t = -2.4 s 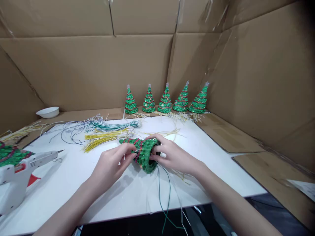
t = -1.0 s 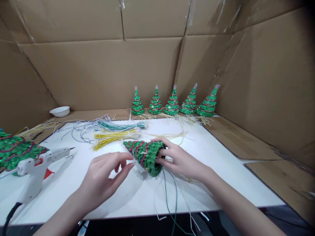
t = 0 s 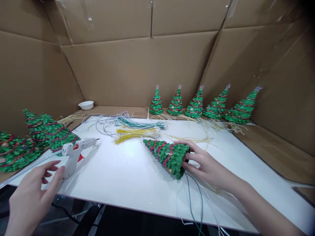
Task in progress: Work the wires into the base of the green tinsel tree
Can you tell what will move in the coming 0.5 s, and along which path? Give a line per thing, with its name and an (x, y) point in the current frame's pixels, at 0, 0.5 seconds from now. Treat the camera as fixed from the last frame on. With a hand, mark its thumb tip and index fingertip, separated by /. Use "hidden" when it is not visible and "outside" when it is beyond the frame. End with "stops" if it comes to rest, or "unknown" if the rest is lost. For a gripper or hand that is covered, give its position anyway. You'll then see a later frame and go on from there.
left hand: (61, 170)/(59, 165) (84, 155)/(71, 168)

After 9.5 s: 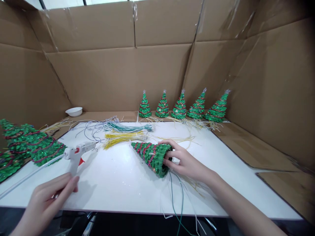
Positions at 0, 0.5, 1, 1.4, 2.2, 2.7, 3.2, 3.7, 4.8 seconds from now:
left hand: (78, 183)/(72, 195) (144, 167)/(149, 151) (162, 172)/(163, 144) (163, 170)/(164, 145) (155, 152)/(163, 148) (156, 153)/(162, 149) (158, 154)/(162, 150) (156, 153)/(163, 145) (155, 153)/(168, 148)

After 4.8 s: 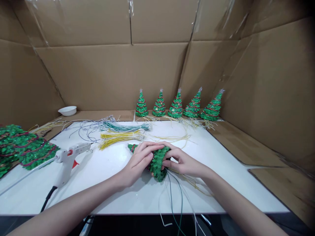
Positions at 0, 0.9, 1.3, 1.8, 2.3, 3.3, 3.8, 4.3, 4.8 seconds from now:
left hand: (152, 153)/(165, 148) (153, 154)/(165, 148) (153, 155)/(165, 149) (153, 155)/(165, 150) (153, 157)/(164, 151) (152, 156)/(165, 152) (151, 157)/(165, 154) stops
right hand: (160, 162)/(161, 170) (160, 165)/(156, 168) (163, 168)/(157, 169) (172, 168)/(161, 166) (177, 174)/(161, 163) (180, 175)/(161, 163) (183, 173)/(161, 165) (184, 175)/(163, 165) (184, 177)/(162, 165)

